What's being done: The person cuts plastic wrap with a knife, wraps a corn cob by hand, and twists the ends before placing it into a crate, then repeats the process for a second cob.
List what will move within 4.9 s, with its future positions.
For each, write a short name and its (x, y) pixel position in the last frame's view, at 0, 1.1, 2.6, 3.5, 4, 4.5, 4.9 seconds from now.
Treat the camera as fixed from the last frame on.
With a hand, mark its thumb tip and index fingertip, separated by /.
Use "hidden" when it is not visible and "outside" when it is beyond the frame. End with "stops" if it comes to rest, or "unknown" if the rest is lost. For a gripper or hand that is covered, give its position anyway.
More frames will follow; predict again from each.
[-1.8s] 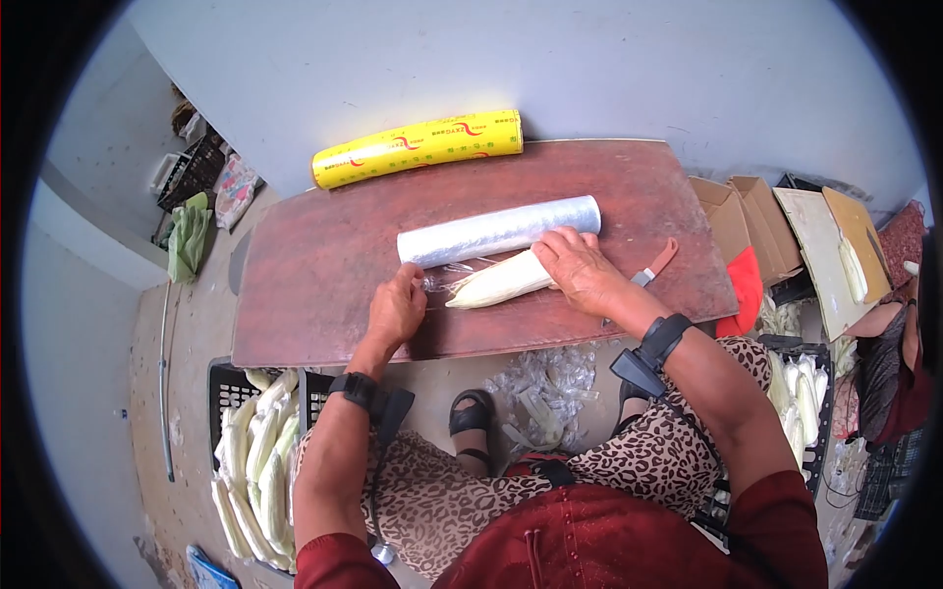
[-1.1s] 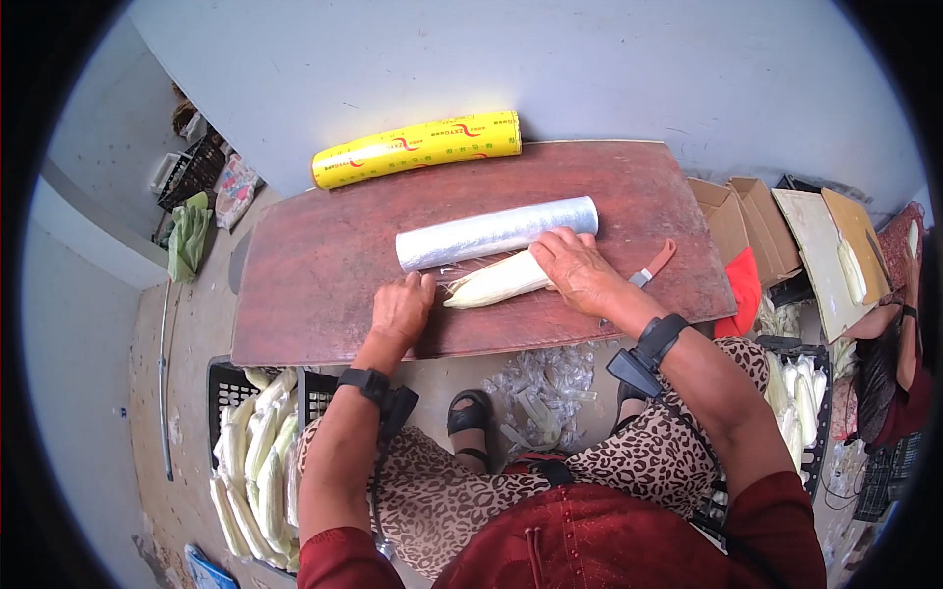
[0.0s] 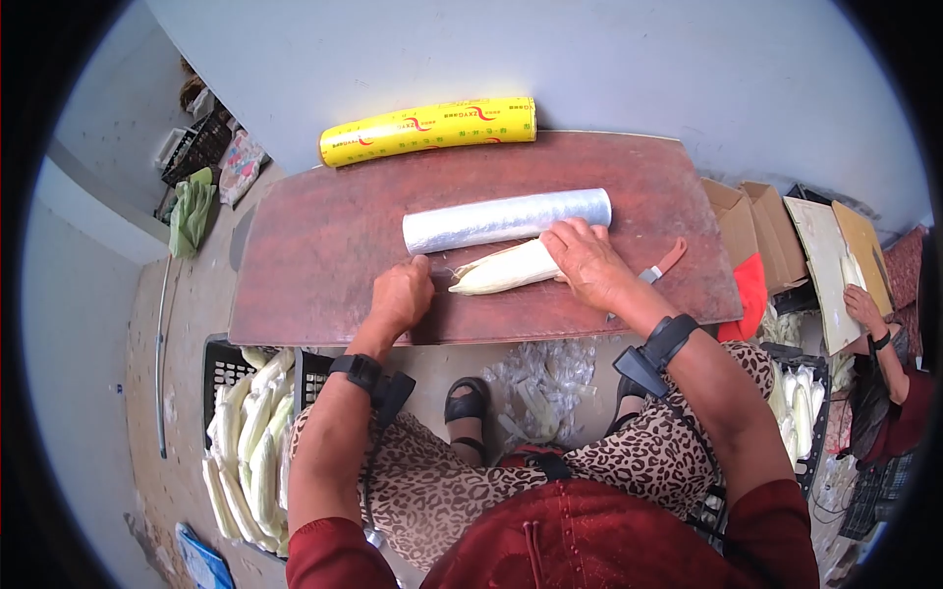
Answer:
pale corn cob in husk: (516, 267) (514, 267) (511, 253) (536, 246) (539, 241) (532, 234) (524, 233)
left hand: (422, 279)/(419, 274) (416, 287)/(414, 284) (416, 264)/(416, 270) (530, 276)/(531, 243) (530, 280)/(532, 232) (528, 271)/(521, 216) (522, 271)/(516, 217)
right hand: (567, 262)/(548, 243) (566, 262)/(546, 245) (561, 257)/(532, 240) (573, 208)/(564, 187) (568, 203)/(562, 182) (574, 182)/(576, 179) (601, 261)/(600, 251)

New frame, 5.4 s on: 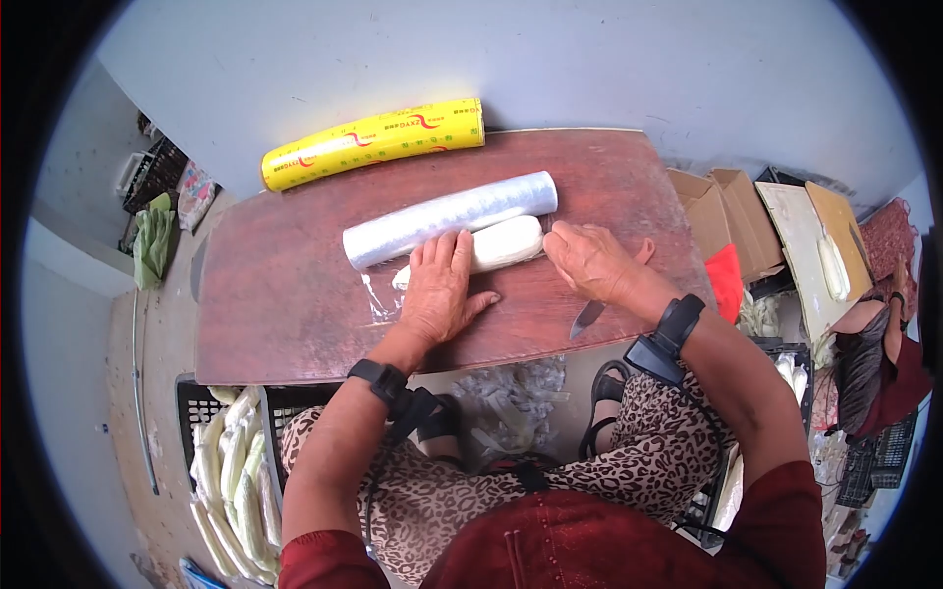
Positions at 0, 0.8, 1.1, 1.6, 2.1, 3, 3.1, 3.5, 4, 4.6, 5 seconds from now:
pale corn cob in husk: (474, 252) (479, 246) (476, 247) (475, 273) (472, 326) (465, 333) (466, 331) (470, 332) (483, 313) (480, 303) (477, 302)
clear plastic wrap roll: (449, 218) (450, 213) (452, 214) (454, 234) (457, 280) (459, 280) (459, 280) (459, 280) (452, 243) (453, 251) (453, 251)
left hand: (488, 296)/(466, 231) (482, 270)/(470, 228) (483, 271)/(471, 231) (482, 298)/(472, 257) (478, 353)/(468, 309) (504, 368)/(499, 313) (505, 359)/(499, 307) (507, 351)/(500, 301) (508, 339)/(498, 290) (505, 317)/(485, 282) (504, 318)/(484, 285)
right hand: (560, 256)/(561, 250) (557, 194)/(561, 182) (521, 266)/(510, 229) (524, 280)/(513, 254) (526, 329)/(517, 310) (523, 330)/(514, 309) (522, 334)/(513, 309) (536, 329)/(522, 307) (537, 244)/(508, 231) (551, 310)/(542, 282) (550, 303)/(557, 298)

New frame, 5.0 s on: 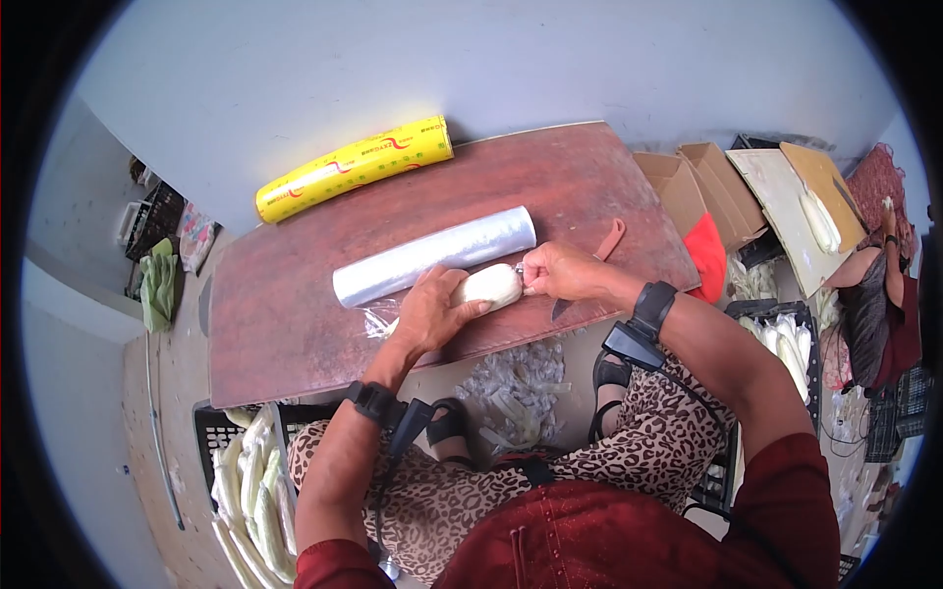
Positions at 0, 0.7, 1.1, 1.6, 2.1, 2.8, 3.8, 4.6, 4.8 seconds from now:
pale corn cob in husk: (460, 299) (456, 305) (443, 312) (447, 309) (445, 308) (457, 302) (464, 314) stops
left hand: (485, 309)/(465, 282) (487, 308)/(469, 281) (463, 314)/(448, 295) (376, 345)/(372, 347) (416, 311)/(399, 280) (477, 329)/(445, 298) (482, 342)/(453, 305) (484, 346)/(449, 306) (471, 352)/(437, 308)
right hand: (529, 291)/(535, 286) (501, 320)/(480, 279) (499, 321)/(473, 280) (498, 313)/(470, 276) (497, 310)/(474, 280) (505, 311)/(487, 276) (496, 242)/(486, 224) (491, 340)/(461, 289) (492, 335)/(466, 286)

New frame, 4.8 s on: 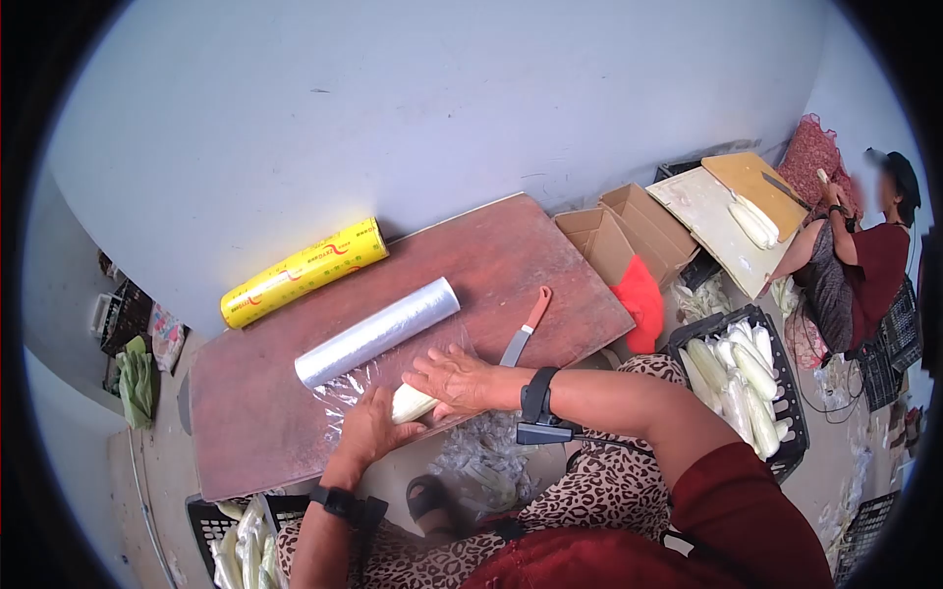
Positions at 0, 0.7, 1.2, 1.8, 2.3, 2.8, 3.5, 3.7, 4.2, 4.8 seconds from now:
clear plastic wrap roll: (377, 331) (377, 331) (377, 331) (377, 331) (377, 331) (377, 331) (377, 331) (387, 355) stops
left hand: (425, 431)/(390, 396) (309, 431)/(301, 428) (428, 417)/(401, 381) (417, 421)/(390, 392) (392, 437)/(362, 415) (427, 418)/(404, 375) (423, 406)/(399, 372) (426, 419)/(406, 385) (393, 434)/(366, 413) (377, 416)/(368, 378)
right hand: (442, 414)/(410, 374) (443, 409)/(417, 376) (441, 408)/(417, 375) (441, 406)/(422, 371) (452, 403)/(421, 369) (448, 399)/(426, 364) (436, 386)/(415, 358) (447, 407)/(417, 377) stops

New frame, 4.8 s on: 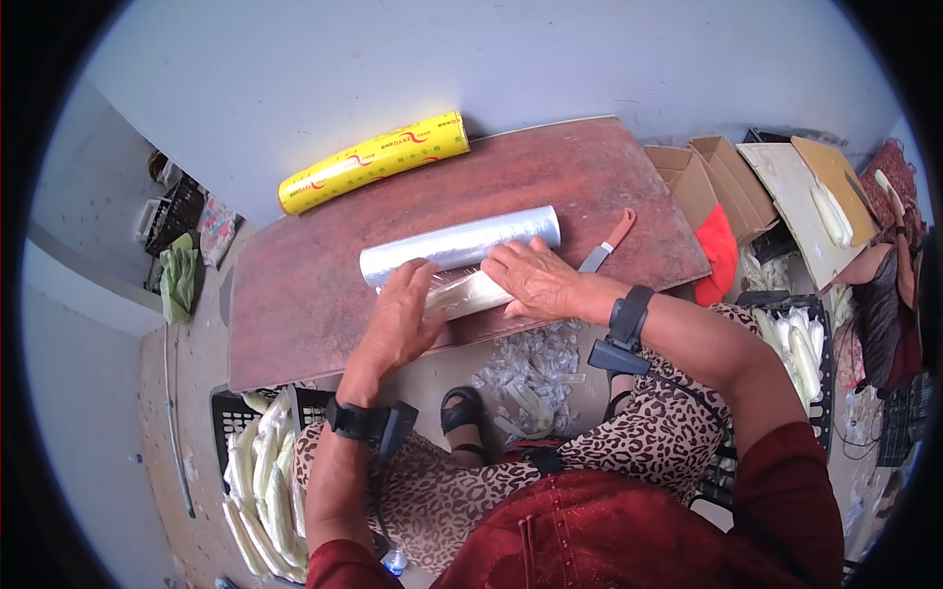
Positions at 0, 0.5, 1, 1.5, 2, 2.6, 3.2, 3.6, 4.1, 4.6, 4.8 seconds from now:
left hand: (437, 309)/(435, 266) (478, 320)/(453, 283) (408, 337)/(386, 321) (498, 324)/(482, 270) (496, 314)/(484, 271) (493, 311)/(483, 265) (468, 327)/(449, 290) (435, 337)/(411, 306) (458, 310)/(442, 254) (476, 322)/(467, 268) (475, 321)/(469, 269)
right hand: (514, 308)/(490, 269) (516, 289)/(500, 270) (519, 299)/(502, 277) (513, 300)/(503, 267) (499, 225)/(494, 211) (501, 291)/(495, 263) (517, 306)/(496, 272) (516, 307)/(501, 268) (531, 300)/(510, 268) (618, 252)/(609, 232) (621, 260)/(615, 245)

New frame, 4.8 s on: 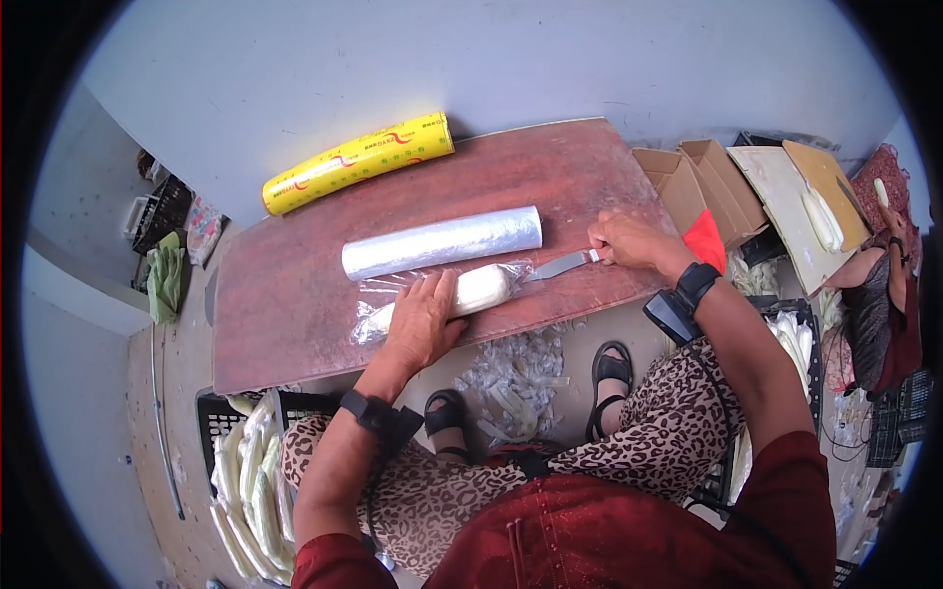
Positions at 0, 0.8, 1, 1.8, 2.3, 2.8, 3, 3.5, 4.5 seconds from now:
pale corn cob in husk: (445, 299) (435, 304) (435, 303) (433, 306) (429, 306) (428, 308) (428, 308) (422, 311) (442, 299)
knife with orange handle: (589, 256) (610, 191) (559, 212) (411, 277) (412, 280) (404, 286) (402, 286) (392, 288) (453, 263)
left hand: (459, 326)/(452, 273) (446, 328)/(434, 278) (435, 332)/(420, 289) (417, 347)/(402, 297) (418, 345)/(404, 297) (412, 349)/(397, 300) (411, 349)/(397, 301) (411, 346)/(397, 303) (412, 337)/(397, 290)
right hand: (608, 264)/(602, 249) (620, 223)/(620, 211) (565, 227)/(565, 208) (426, 277)/(428, 270) (425, 280)/(430, 272) (415, 285)/(408, 279) (416, 287)/(402, 282) (406, 288)/(406, 287) (470, 261)/(469, 263)

